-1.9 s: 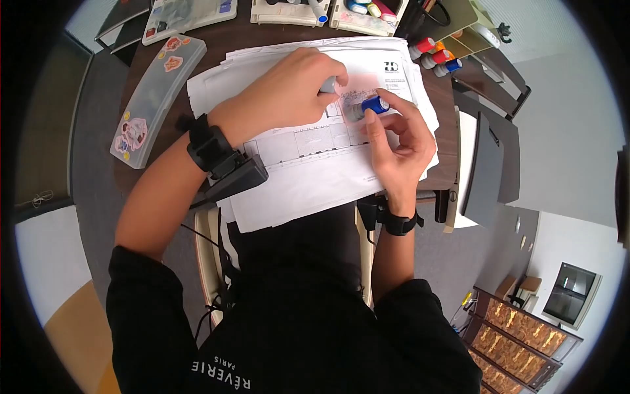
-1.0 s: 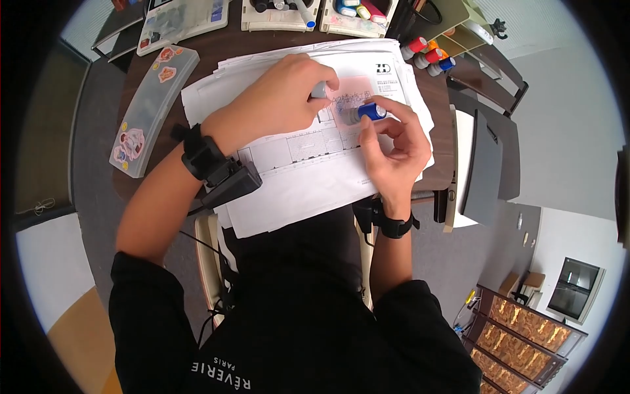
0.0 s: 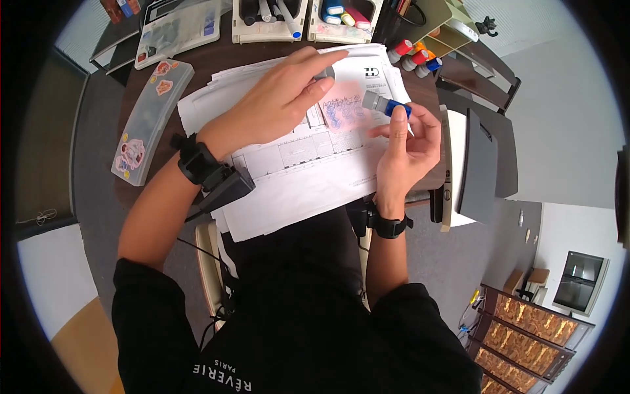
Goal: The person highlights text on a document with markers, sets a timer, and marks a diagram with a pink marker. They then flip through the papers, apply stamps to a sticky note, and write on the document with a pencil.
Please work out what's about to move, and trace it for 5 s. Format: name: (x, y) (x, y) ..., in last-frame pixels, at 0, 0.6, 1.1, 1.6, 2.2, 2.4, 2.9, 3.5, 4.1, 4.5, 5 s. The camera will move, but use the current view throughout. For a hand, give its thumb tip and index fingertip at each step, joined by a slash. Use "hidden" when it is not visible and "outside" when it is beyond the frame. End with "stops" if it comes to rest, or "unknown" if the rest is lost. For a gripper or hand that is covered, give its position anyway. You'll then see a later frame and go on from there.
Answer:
blue stamp: (387, 105) (363, 109) (359, 111) (369, 108) (438, 83) stops
gray stamp cap: (326, 74) (333, 99) (333, 100) (347, 99) (431, 88) (431, 84) hidden hidden (428, 83) stops
red stamp: (401, 49) (401, 49) (401, 49) (401, 49) (401, 49) (401, 49) (402, 50) (389, 75) (358, 106) (415, 106) (348, 80)
gray stamp cap: (393, 56) (393, 56) (393, 56) (393, 56) (393, 56) (393, 56) (394, 57) (363, 73) (332, 102) (324, 90) (304, 81)
left hand: (329, 86)/(343, 54) (328, 115)/(340, 87) (330, 116)/(346, 90) (341, 115)/(356, 78) (327, 89)/(344, 70) (326, 90)/(343, 70) (326, 91)/(343, 74) (341, 90)/(350, 55) (336, 120)/(345, 90) (330, 104)/(335, 77) (315, 84)/(320, 74)
right hand: (394, 110)/(408, 105) (363, 119)/(383, 105) (356, 123)/(375, 111) (369, 119)/(388, 103) (438, 85)/(446, 76) (437, 82)/(449, 68) (411, 55)/(422, 44) (396, 77)/(411, 77) (361, 105)/(361, 93) (431, 107)/(418, 100) (353, 89)/(353, 65)

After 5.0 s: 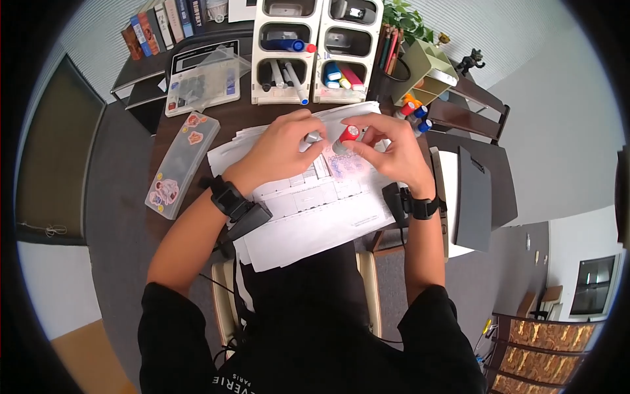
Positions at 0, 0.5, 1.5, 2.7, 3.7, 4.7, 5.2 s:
red stamp: (346, 138) (335, 150) (336, 150) (340, 151) (352, 144) (361, 140) (364, 138)
left hand: (320, 143)/(324, 135) (310, 153)/(317, 148) stops
right hand: (350, 147)/(349, 127) (339, 159)/(335, 142) (338, 158)/(334, 146) (345, 158)/(341, 145) (354, 150)/(353, 137) (363, 145)/(363, 134) (368, 143)/(369, 130)

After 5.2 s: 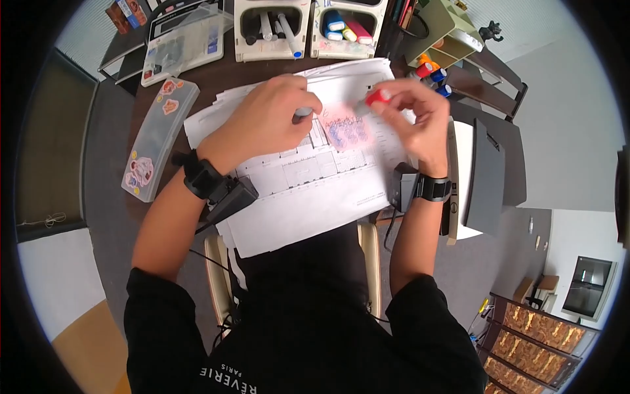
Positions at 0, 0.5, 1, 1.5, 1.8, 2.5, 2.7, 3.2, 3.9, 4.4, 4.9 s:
red stamp: (372, 100) (373, 95) (363, 100) (360, 100) (371, 90) (352, 102) (352, 101) (359, 94) (345, 103) (357, 94) (337, 104)
right hand: (376, 106)/(379, 91) (376, 103)/(376, 86) (367, 109)/(367, 90) (366, 107)/(363, 92) (377, 97)/(379, 78) (357, 111)/(353, 93) (359, 110)/(354, 93) (363, 103)/(364, 81) (350, 112)/(343, 94) (361, 104)/(360, 80) (343, 114)/(337, 95)

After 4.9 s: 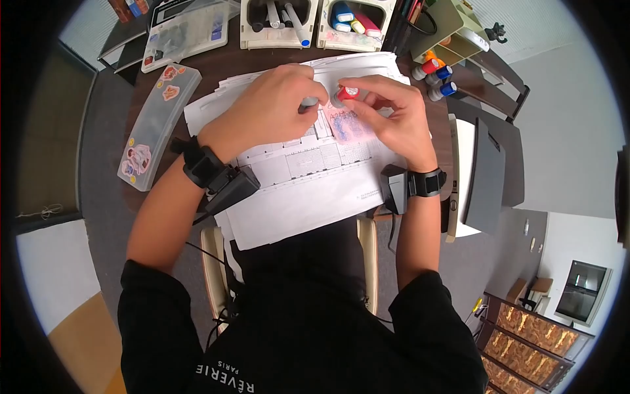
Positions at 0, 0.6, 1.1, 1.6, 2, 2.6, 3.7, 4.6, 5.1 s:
red stamp: (345, 95) (363, 81) (341, 96) (362, 79) (349, 93) (340, 98) (365, 84) (347, 99) (371, 87)
gray stamp cap: (309, 101) (309, 101) (307, 98) (305, 86) stops
left hand: (311, 107)/(320, 100) (311, 105)/(319, 99) (309, 103)/(316, 98) (310, 88)/(318, 79) stops
right hand: (350, 106)/(344, 86) (369, 86)/(374, 61) (346, 106)/(340, 84) (366, 87)/(371, 61) (355, 102)/(352, 79) (344, 109)/(339, 88) (369, 91)/(372, 66) (355, 110)/(347, 91) (376, 96)/(376, 76)

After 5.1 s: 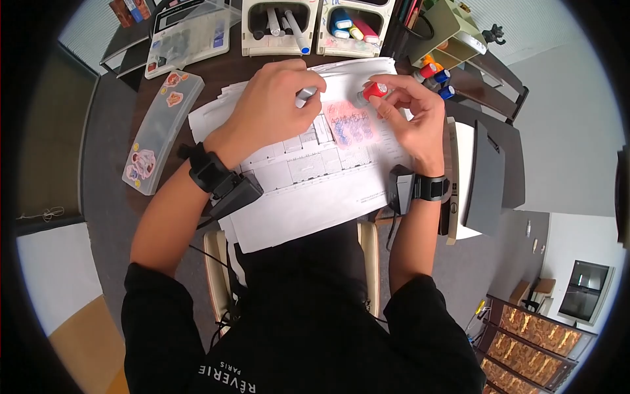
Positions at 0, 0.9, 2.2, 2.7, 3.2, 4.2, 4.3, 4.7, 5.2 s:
red stamp: (370, 93) (382, 90) (374, 105) (381, 103) (370, 111) (354, 121) (352, 122) (382, 101) (363, 117)
right hand: (375, 101)/(374, 82) (385, 97)/(386, 81) (378, 110)/(379, 96) (384, 108)/(385, 95) (374, 116)/(375, 100) (360, 129)/(351, 112) (355, 133)/(344, 115) (382, 105)/(388, 90) (362, 125)/(363, 115)

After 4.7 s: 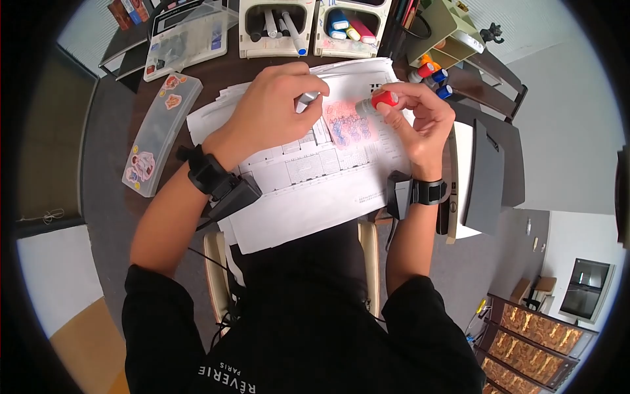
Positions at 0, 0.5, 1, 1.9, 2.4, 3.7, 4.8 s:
red stamp: (379, 101) (361, 118) (376, 111) (375, 105) (389, 86) (366, 92) (360, 122)
gray stamp cap: (308, 98) (308, 99) (308, 97) (312, 95) (314, 95) (329, 90) (328, 87)
right hand: (379, 105)/(385, 90) (360, 126)/(360, 115) (377, 113)/(382, 101) (377, 108)/(380, 97) (393, 90)/(403, 77) (373, 102)/(381, 84) (355, 127)/(364, 118)

